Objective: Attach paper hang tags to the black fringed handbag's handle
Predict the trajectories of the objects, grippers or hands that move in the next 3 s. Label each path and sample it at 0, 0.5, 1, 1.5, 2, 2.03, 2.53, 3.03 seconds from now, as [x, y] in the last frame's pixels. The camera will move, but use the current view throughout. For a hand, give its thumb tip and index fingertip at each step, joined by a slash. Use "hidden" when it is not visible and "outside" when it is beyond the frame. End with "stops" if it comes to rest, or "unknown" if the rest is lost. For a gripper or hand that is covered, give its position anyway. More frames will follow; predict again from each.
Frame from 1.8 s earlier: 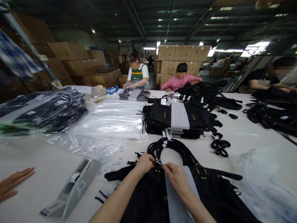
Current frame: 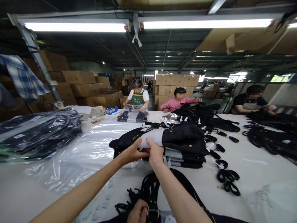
white hang tag in glossy sleeve: [170, 219] outside outside outside outside outside outside outside
black fringed handbag with paper band: [155, 137] outside stops
left hand: [141, 140]/[147, 148] [137, 187]/[138, 187] [143, 202]/[144, 204] [144, 207]/[142, 202] [142, 206]/[141, 199] [142, 206]/[140, 199] [136, 219]/[135, 205] outside
right hand: [148, 137]/[154, 135] [137, 206]/[136, 198] outside/[166, 212] [157, 222]/[158, 214] outside outside outside outside

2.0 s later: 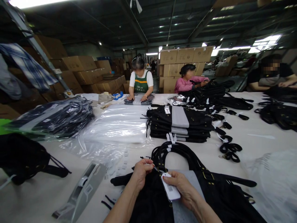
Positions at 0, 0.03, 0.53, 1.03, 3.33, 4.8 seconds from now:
white hang tag in glossy sleeve: [170, 187] [169, 187] [162, 183] [160, 182] hidden hidden
left hand: [154, 167]/[152, 163] [154, 167]/[152, 163] [150, 173]/[149, 165] [155, 189]/[153, 176] [117, 170]/[118, 169] [110, 180]/[112, 184]
right hand: [162, 178]/[165, 178] [162, 178]/[164, 179] [160, 182]/[162, 183] [157, 182]/[157, 181] unknown

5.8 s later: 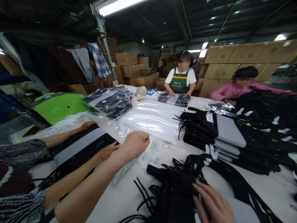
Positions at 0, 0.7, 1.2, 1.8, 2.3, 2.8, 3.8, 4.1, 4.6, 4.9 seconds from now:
white hang tag in glossy sleeve: hidden outside outside [185, 203] [187, 205] [188, 206] [190, 209] [192, 209] hidden hidden
grey paper barcode tag: hidden hidden outside outside outside outside [213, 210] [216, 217] outside outside
left hand: [146, 141]/[147, 145] [189, 176]/[193, 179] [193, 186]/[196, 181] [191, 174]/[195, 176] [194, 179]/[197, 181] [193, 178]/[194, 184] [205, 184]/[206, 185] [207, 185]/[207, 188] [211, 199]/[210, 201] [208, 199]/[208, 201]
right hand: [195, 194]/[194, 178] [229, 191]/[227, 200] [224, 197]/[220, 205] [217, 191]/[216, 199] [214, 186]/[212, 193] [212, 185]/[211, 194] [226, 202]/[222, 203] [218, 198]/[221, 202] [215, 195]/[212, 202] [218, 195]/[212, 194]

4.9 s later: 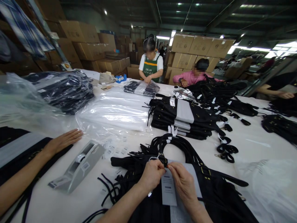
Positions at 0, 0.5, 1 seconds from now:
right hand: [169, 166]/[166, 166] [168, 168]/[166, 167] [165, 170]/[163, 172]

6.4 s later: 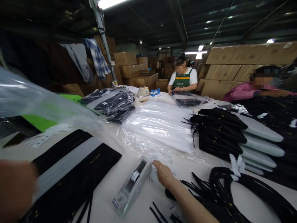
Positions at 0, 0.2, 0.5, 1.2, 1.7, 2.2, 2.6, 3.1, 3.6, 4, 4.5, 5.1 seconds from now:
grey paper barcode tag: [154, 173] [152, 173] [155, 167] [177, 171] outside outside hidden hidden hidden outside outside outside
right hand: [160, 172]/[150, 165] [157, 171]/[149, 168] [158, 166]/[154, 167] [193, 157]/[192, 157] outside outside outside outside outside outside outside outside

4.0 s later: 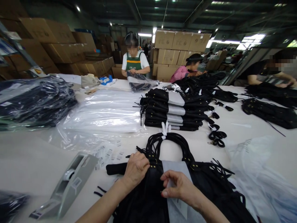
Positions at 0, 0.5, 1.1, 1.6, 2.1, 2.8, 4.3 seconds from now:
grey paper barcode tag: [175, 202] [161, 197] [158, 195] [159, 192] [157, 187] [158, 185] [157, 180]
left hand: [148, 164]/[148, 168] [157, 172]/[155, 174] [154, 171]/[153, 173] [151, 170]/[153, 172] [156, 171]/[157, 176] [157, 169]/[158, 174] [152, 171]/[155, 175]
right hand: [163, 194]/[162, 182] [160, 177]/[159, 178] [159, 176]/[157, 178] [163, 175]/[161, 177] [162, 170]/[161, 174] [158, 169]/[157, 169] [157, 167]/[156, 173]

